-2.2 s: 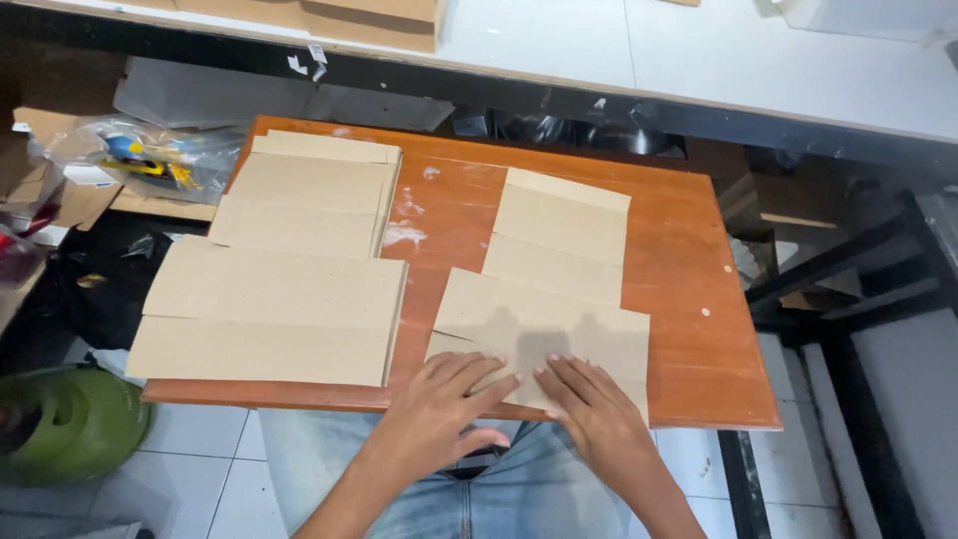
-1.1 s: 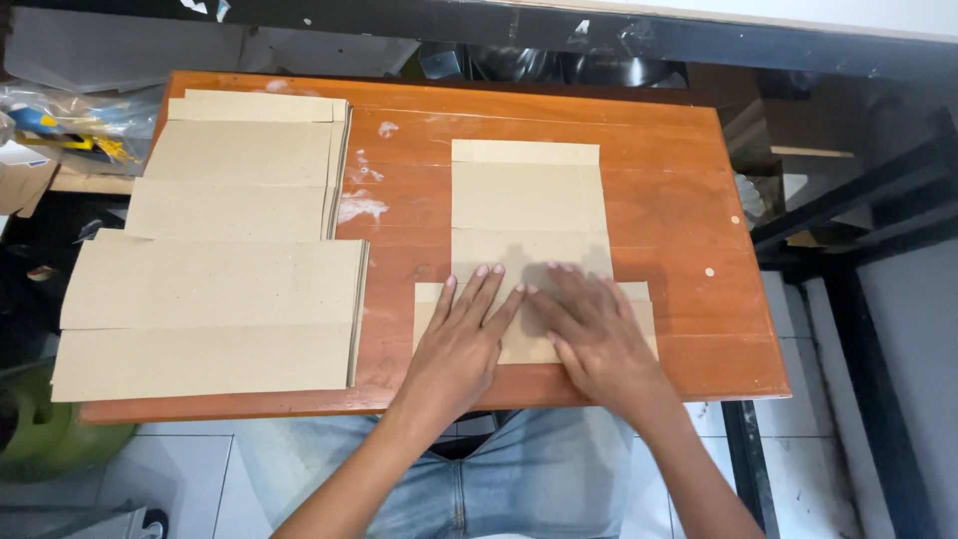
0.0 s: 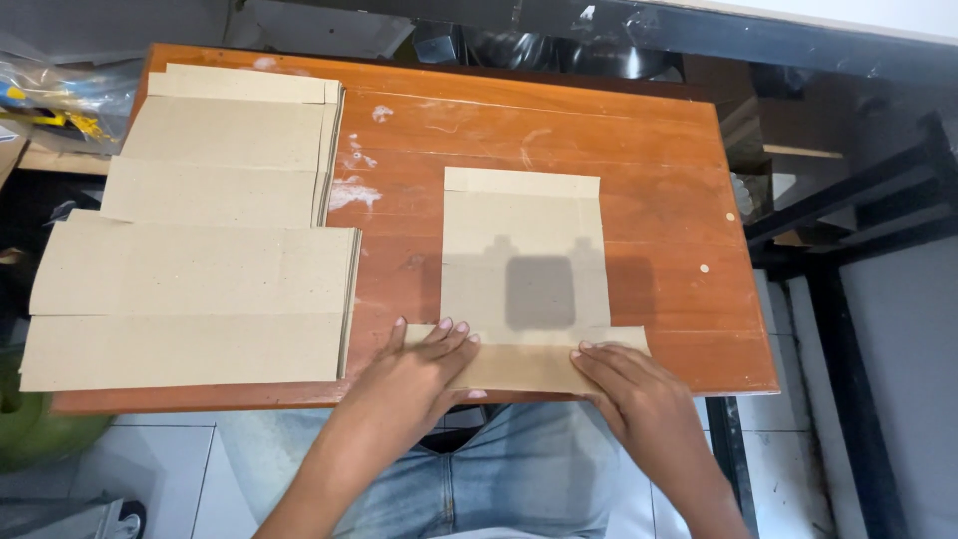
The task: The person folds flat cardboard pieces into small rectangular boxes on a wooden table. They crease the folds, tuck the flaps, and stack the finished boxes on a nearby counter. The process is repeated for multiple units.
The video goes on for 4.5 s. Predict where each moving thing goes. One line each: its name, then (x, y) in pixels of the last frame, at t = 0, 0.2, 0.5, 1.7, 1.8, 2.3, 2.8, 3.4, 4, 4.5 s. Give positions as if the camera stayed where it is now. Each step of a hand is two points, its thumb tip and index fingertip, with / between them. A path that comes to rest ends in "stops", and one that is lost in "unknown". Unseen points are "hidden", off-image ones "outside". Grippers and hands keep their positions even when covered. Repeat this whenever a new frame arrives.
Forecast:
flat brown cardboard box blank: (525, 307) (527, 294) (517, 275) (515, 270) (513, 261) (512, 264) (506, 280) (511, 271) stops
left hand: (470, 390)/(473, 349) (472, 331)/(477, 314) (455, 282)/(465, 256) (593, 319)/(590, 267) (560, 302)/(567, 255) (479, 294)/(456, 251) (514, 382)/(478, 310) (514, 434)/(481, 388) (522, 281)/(516, 233) (500, 184)/(484, 140)
right hand: (586, 390)/(575, 357) (590, 328)/(591, 334) (572, 273)/(574, 248) (600, 277)/(620, 234) (599, 277)/(617, 233) (556, 305)/(562, 226) (567, 385)/(563, 348) (543, 179)/(556, 100) (537, 188)/(522, 173) (544, 175)/(533, 154)

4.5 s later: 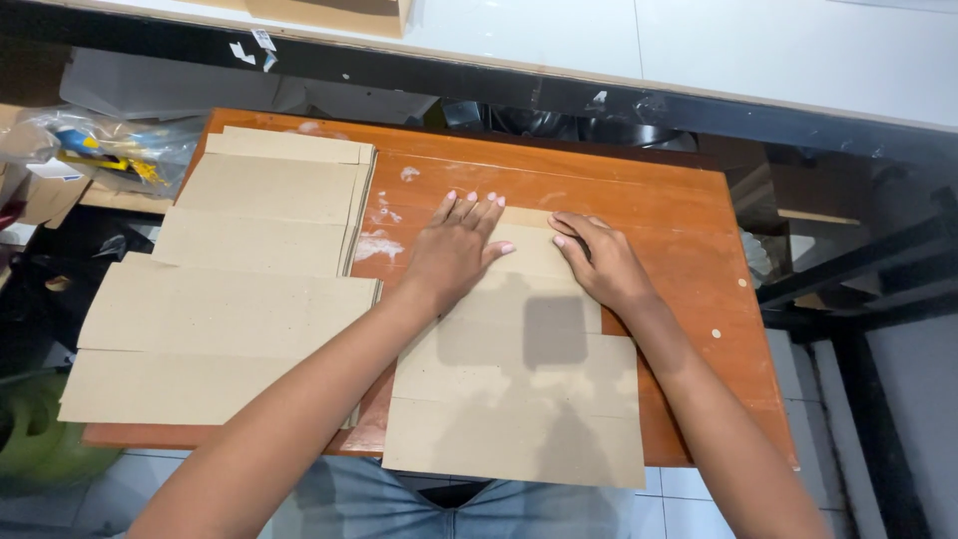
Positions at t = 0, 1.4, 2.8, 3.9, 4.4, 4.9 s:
flat brown cardboard box blank: (527, 329) (537, 330) (522, 361) (533, 365) (535, 345) (529, 341)
left hand: (516, 246)/(502, 203) (484, 216)/(491, 220) (519, 346)/(521, 297) (524, 365)/(521, 296) (480, 275)/(498, 207) (478, 410)/(481, 369)
right hand: (558, 239)/(549, 219) (551, 218)/(551, 210) (529, 346)/(529, 333) (574, 353)/(601, 285) (611, 293)/(603, 257) (582, 246)/(595, 191)

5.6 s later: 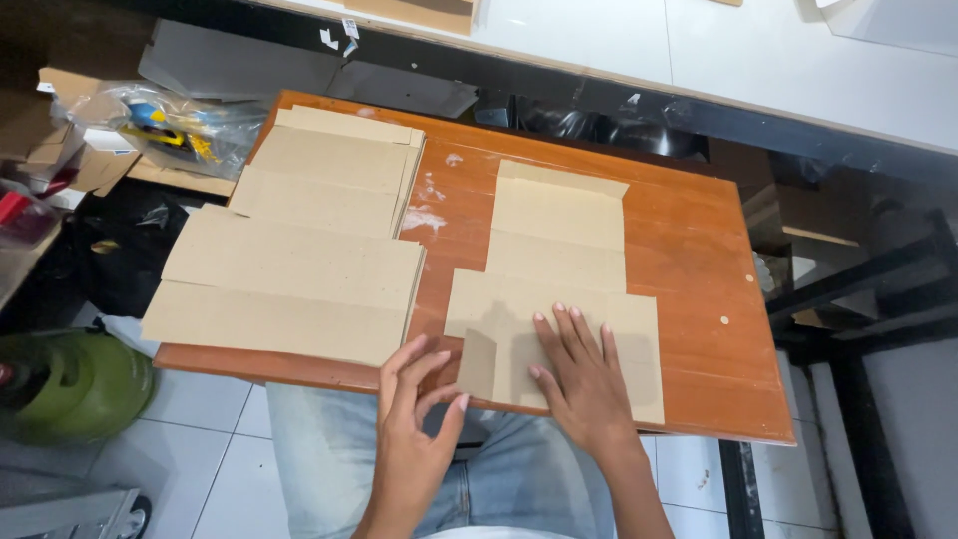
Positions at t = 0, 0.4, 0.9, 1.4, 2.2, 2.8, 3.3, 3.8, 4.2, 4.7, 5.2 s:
left hand: (463, 397)/(448, 352) (503, 408)/(517, 370) (507, 409)/(515, 372) (497, 382)/(507, 352) (506, 388)/(512, 345) (503, 387)/(513, 344) (511, 359)/(493, 298) (547, 381)/(525, 319) (527, 373)/(521, 331) (532, 391)/(530, 342) (538, 399)/(535, 351)
right hand: (535, 367)/(537, 317) (547, 368)/(537, 320) (525, 394)/(523, 351) (503, 411)/(512, 380) (494, 391)/(512, 327) (521, 372)/(534, 316) (526, 351)/(540, 298) (572, 355)/(544, 306) (508, 320)/(505, 277) (497, 339)/(502, 300) (486, 327)/(507, 282)

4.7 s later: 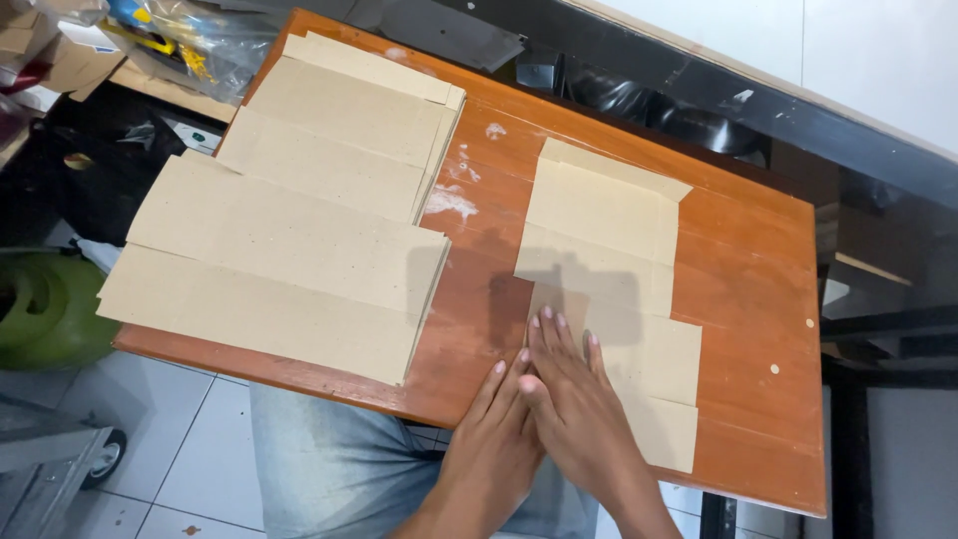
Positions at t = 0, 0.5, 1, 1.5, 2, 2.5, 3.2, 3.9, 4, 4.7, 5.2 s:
flat brown cardboard box blank: (599, 304) (600, 305) (601, 305) (601, 313) (608, 319) (607, 320) (608, 326) (604, 316) stops
left hand: (549, 427)/(555, 372) (553, 435)/(559, 383) (561, 441)/(548, 373) (543, 364)/(529, 314) (581, 365)/(576, 301) (575, 370)/(567, 312) (585, 378)/(571, 311) (567, 292)/(552, 218) (568, 290)/(559, 217) (565, 216)/(547, 149) (586, 277)/(587, 231)
right hand: (521, 371)/(530, 316) (508, 348)/(537, 293) (529, 298)/(545, 246) (561, 377)/(562, 326) (576, 379)/(570, 337) (545, 308)/(541, 262) (558, 276)/(565, 222) (555, 244)/(574, 186) (555, 243)/(574, 187) (563, 243)/(581, 188) (592, 236)/(597, 183)

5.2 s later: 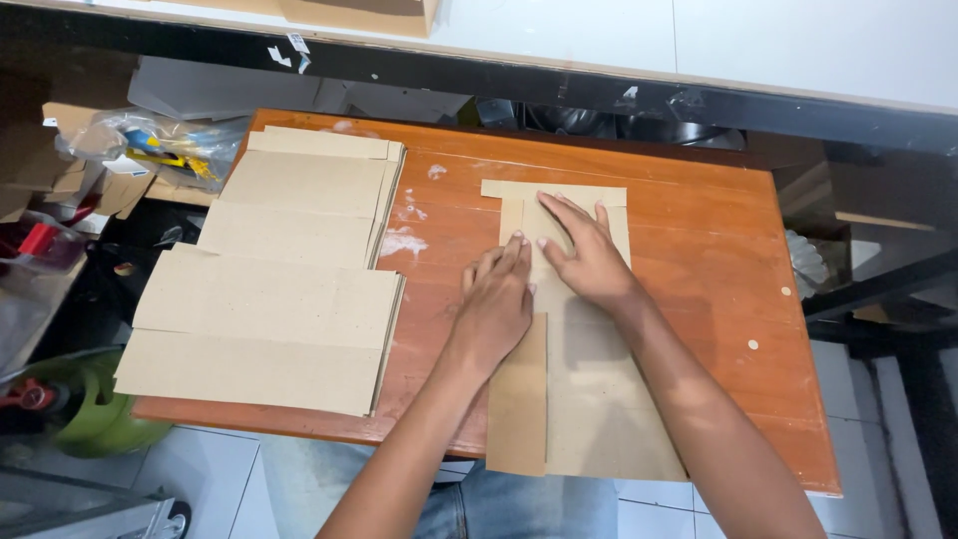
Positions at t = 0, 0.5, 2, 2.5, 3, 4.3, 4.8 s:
flat brown cardboard box blank: (564, 319) (565, 323) (572, 326) (572, 324) (570, 326) (582, 328) (584, 324)
left hand: (531, 286)/(529, 244) (542, 317)/(516, 267) (545, 316)/(516, 267) (544, 316)/(517, 270) (545, 318)/(520, 271) outside outside
right hand: (536, 247)/(533, 199) (515, 251)/(504, 225) (488, 195)/(504, 151) (508, 209)/(502, 201) (469, 228)/(507, 196) (603, 244)/(636, 201) (610, 244)/(603, 212)

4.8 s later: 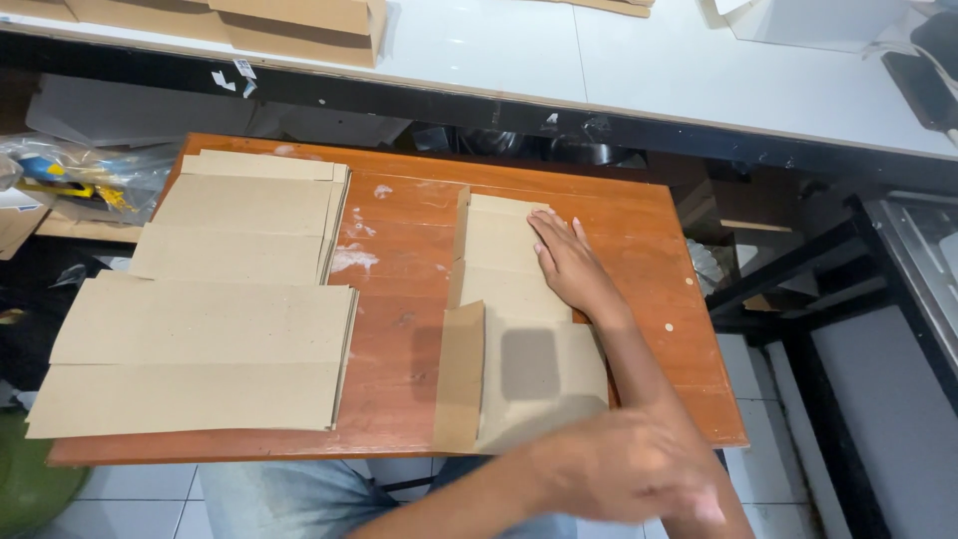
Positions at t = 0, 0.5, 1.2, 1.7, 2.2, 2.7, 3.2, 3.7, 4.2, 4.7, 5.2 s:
left hand: (704, 508)/(718, 510) (524, 228)/(547, 209) (524, 229)/(529, 211) (517, 228)/(520, 206) (522, 231)/(527, 209) (523, 233)/(536, 216) (531, 229)/(555, 201) (521, 221)/(537, 197) (536, 229)/(539, 212) (526, 226)/(545, 199) (530, 233)/(528, 206)
right hand: (538, 246)/(529, 219) (536, 249)/(530, 217) (523, 264)/(534, 234) (503, 278)/(538, 235) (548, 251)/(567, 234) (542, 247)/(553, 256) (549, 245)/(557, 236) (572, 224)/(574, 213) (557, 236)/(562, 209) (532, 249)/(521, 234) (537, 245)/(538, 210)

